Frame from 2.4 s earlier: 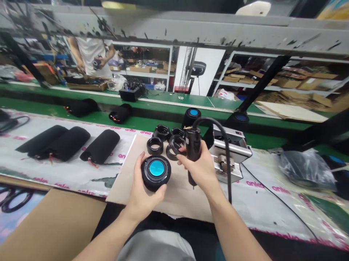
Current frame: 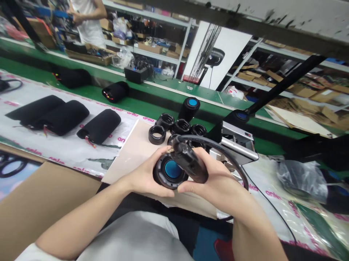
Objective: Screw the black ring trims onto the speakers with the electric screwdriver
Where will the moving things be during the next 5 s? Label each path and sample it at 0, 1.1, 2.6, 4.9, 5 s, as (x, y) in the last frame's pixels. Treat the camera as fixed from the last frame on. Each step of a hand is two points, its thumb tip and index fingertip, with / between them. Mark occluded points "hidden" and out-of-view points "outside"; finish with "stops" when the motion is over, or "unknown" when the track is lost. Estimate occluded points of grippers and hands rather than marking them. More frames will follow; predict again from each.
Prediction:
black electric screwdriver: (189, 161) (299, 148) hidden hidden hidden
black cylindrical speaker: (171, 170) (197, 176) (197, 174) (193, 172) (196, 174)
black ring trim: (171, 171) (196, 175) (195, 173) (193, 170) (195, 173)
left hand: (173, 201)/(174, 148) (204, 192)/(202, 158) (205, 191)/(202, 157) (202, 188)/(196, 155) (203, 193)/(197, 157)
right hand: (180, 184)/(181, 159) (293, 131)/(272, 145) unknown

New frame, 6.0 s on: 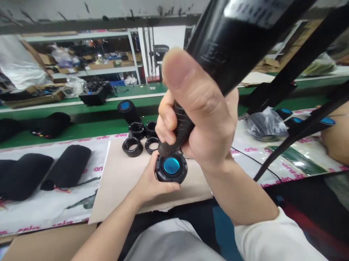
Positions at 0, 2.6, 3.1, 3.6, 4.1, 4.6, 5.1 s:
black electric screwdriver: hidden hidden hidden (252, 183) (209, 163) (168, 138) (185, 174)
black cylindrical speaker: (171, 167) (78, 126) (93, 119) (88, 120) (82, 122) stops
black cylindrical speaker: (128, 112) (128, 112) (128, 112) (113, 112) (99, 163) (146, 180) (136, 178)
black ring trim: hidden (172, 140) (172, 140) (172, 140) (172, 140) (174, 157) (175, 178)
left hand: (182, 186)/(170, 152) (84, 117)/(60, 108) (98, 97)/(92, 93) (119, 114)/(100, 96) (115, 170)/(65, 134) (155, 200)/(135, 157) (146, 195)/(133, 161)

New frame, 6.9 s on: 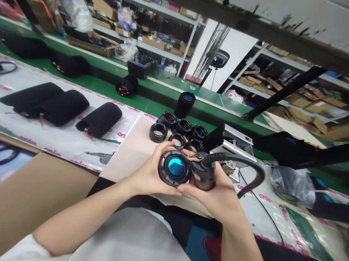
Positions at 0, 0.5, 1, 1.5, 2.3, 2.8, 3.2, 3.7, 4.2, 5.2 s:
black electric screwdriver: (203, 172) (200, 179) (202, 172) (197, 169) (193, 166) (201, 170) outside (326, 162) outside hidden
black cylindrical speaker: (174, 168) (175, 169) (174, 169) (174, 168) (174, 167) (175, 167) (166, 165) (189, 174) (192, 174) (193, 172)
black ring trim: (176, 168) (175, 169) (175, 169) (174, 168) (174, 167) (176, 167) (170, 165) (195, 174) (198, 174) (199, 173)
left hand: (183, 198)/(175, 143) (181, 201)/(176, 146) (180, 199)/(174, 143) (181, 197)/(174, 144) (182, 195)/(175, 146) (184, 200)/(179, 147) (180, 177)/(177, 149) (206, 194)/(202, 158) (208, 194)/(205, 158) (208, 194)/(205, 157)
right hand: (179, 181)/(190, 155) (177, 182)/(188, 160) (181, 181)/(192, 162) (178, 184)/(187, 160) (177, 182)/(181, 153) (176, 186)/(184, 154) outside (309, 140)/(288, 149) (345, 147)/(310, 156) unknown

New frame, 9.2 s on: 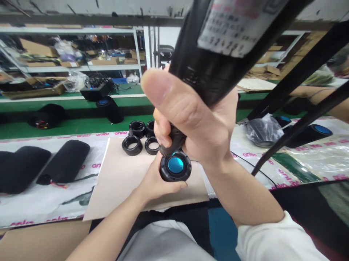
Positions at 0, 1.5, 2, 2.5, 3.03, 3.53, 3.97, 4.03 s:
black electric screwdriver: hidden hidden (226, 178) (221, 181) (218, 186) (199, 171) hidden hidden
black cylindrical speaker: (175, 167) (114, 143) (128, 107) (127, 110) stops
black cylindrical speaker: (110, 109) (110, 109) (110, 109) (110, 109) (94, 108) (83, 145) (131, 174) (130, 174)
black ring trim: (175, 166) (115, 126) hidden hidden hidden hidden hidden hidden
left hand: (189, 184)/(177, 152) (130, 156)/(119, 137) (131, 102)/(127, 100) (110, 94)/(83, 86) (94, 101)/(86, 99) (102, 154)/(74, 128) (141, 185)/(121, 162) (141, 185)/(120, 162)

